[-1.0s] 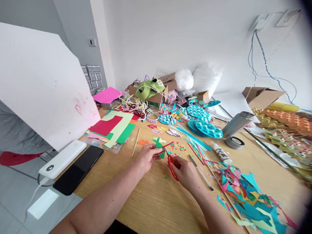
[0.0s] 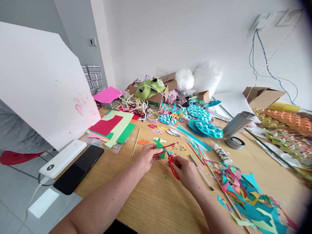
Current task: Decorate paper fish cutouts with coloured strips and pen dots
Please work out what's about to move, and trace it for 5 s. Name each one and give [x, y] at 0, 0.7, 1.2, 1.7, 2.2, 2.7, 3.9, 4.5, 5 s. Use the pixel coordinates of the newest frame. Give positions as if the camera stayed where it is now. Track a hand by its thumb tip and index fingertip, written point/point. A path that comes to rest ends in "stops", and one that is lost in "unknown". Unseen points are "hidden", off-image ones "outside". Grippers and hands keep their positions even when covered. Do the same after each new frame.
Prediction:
red-handled scissors: [172, 164] [160, 189] stops
green paper fish: [160, 148] [153, 144] [157, 144] [157, 144] [161, 145] [169, 151] [166, 149] [166, 156] [166, 158]
red paper strip: [170, 145] [171, 159] [170, 160] [169, 157] [174, 153] [171, 153] [175, 152] [170, 154] [168, 157]
left hand: [166, 150]/[162, 149] [157, 144]/[154, 143] [160, 147]/[158, 146] [160, 148]/[158, 144] [161, 152]/[163, 150] [176, 161]/[173, 161] [169, 155]/[165, 153] [170, 157]/[168, 153] [171, 155]/[168, 154]
right hand: [167, 161]/[171, 166] [163, 192]/[162, 193] [177, 162]/[175, 164] [174, 161]/[173, 163] [175, 153]/[176, 158] [173, 153]/[171, 157] [178, 154]/[178, 157] [172, 155]/[172, 158] [171, 156]/[171, 159]

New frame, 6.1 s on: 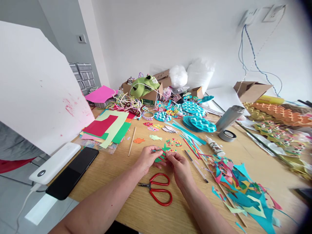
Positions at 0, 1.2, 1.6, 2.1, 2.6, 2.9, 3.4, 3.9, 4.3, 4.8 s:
red paper strip: [162, 157] [162, 156] [163, 157] [169, 152] [169, 157] [167, 155] stops
left hand: [166, 151]/[163, 152] [164, 151]/[162, 154] [166, 153]/[163, 156] [168, 154]/[164, 157] [164, 158]/[161, 159] [163, 155]/[162, 155] [165, 154]/[162, 156] [167, 158]/[164, 157] stops

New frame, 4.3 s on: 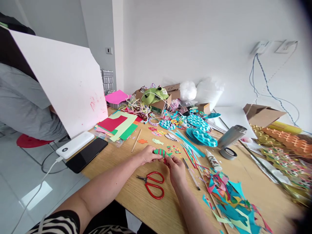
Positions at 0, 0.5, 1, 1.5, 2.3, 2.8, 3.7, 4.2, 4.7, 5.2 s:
green paper fish: [160, 153] [160, 153] [160, 153] [161, 154] [160, 157] [160, 156] [164, 153] [162, 162] [158, 163] [161, 165]
red paper strip: [164, 156] [164, 156] [163, 156] [163, 157] [161, 158] [161, 158] [166, 153] [162, 165] [160, 167] [160, 168]
left hand: [164, 158]/[162, 158] [164, 158]/[161, 159] [164, 156]/[161, 158] [164, 154]/[162, 157] [165, 155]/[161, 156] [164, 154]/[161, 156] [163, 153]/[160, 156] [160, 160]/[155, 160] [156, 153]/[153, 154] [154, 162]/[157, 164]
right hand: [165, 155]/[167, 161] [165, 155]/[167, 161] [164, 155]/[165, 160] [164, 156]/[165, 161] [161, 157]/[162, 162] [160, 157]/[162, 163] [166, 154]/[167, 160] [190, 153]/[184, 153] stops

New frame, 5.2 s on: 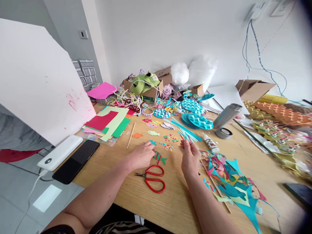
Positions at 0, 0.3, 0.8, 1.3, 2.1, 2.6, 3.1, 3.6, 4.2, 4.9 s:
left hand: [151, 156]/[155, 158] [153, 157]/[161, 158] [155, 160]/[163, 160] [155, 156]/[163, 158] [153, 152]/[160, 153] [153, 151]/[159, 152] stops
right hand: [186, 140]/[181, 143] [187, 139]/[182, 143] [214, 139]/[205, 141] [216, 137]/[213, 138] [197, 143]/[196, 145] [194, 145]/[196, 142] [198, 145]/[197, 147] [191, 140]/[194, 138] [190, 139]/[192, 138] [189, 133]/[190, 131]

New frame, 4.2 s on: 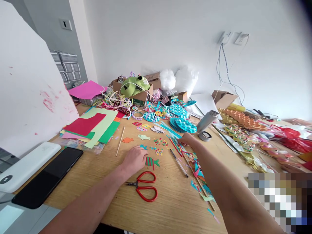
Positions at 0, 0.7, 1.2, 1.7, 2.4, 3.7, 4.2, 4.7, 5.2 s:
light blue paper strip: hidden hidden hidden hidden hidden [144, 170] [150, 170] [151, 173] [151, 174]
left hand: [143, 156]/[148, 156] [143, 156]/[149, 156] [142, 156]/[148, 158] [142, 156]/[149, 157] [143, 156]/[149, 156] [153, 154]/[148, 154] [152, 153]/[150, 154] [148, 157]/[148, 157] [149, 158]/[149, 158]
right hand: [177, 142]/[179, 141] [177, 137]/[178, 134] unknown

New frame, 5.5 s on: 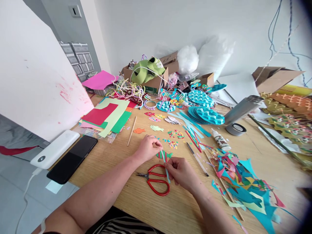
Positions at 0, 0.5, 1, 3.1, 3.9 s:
light blue paper strip: [166, 166] [166, 162] [184, 172] [192, 174] hidden
white glue bottle: [221, 140] [221, 140] [221, 140] hidden [174, 143]
left hand: [162, 148]/[161, 148] [167, 146]/[163, 145] [164, 147]/[162, 146] [159, 155]/[161, 152] [157, 153]/[158, 154]
right hand: [162, 164]/[169, 172] [164, 159]/[167, 163] [176, 166]/[184, 174] unknown

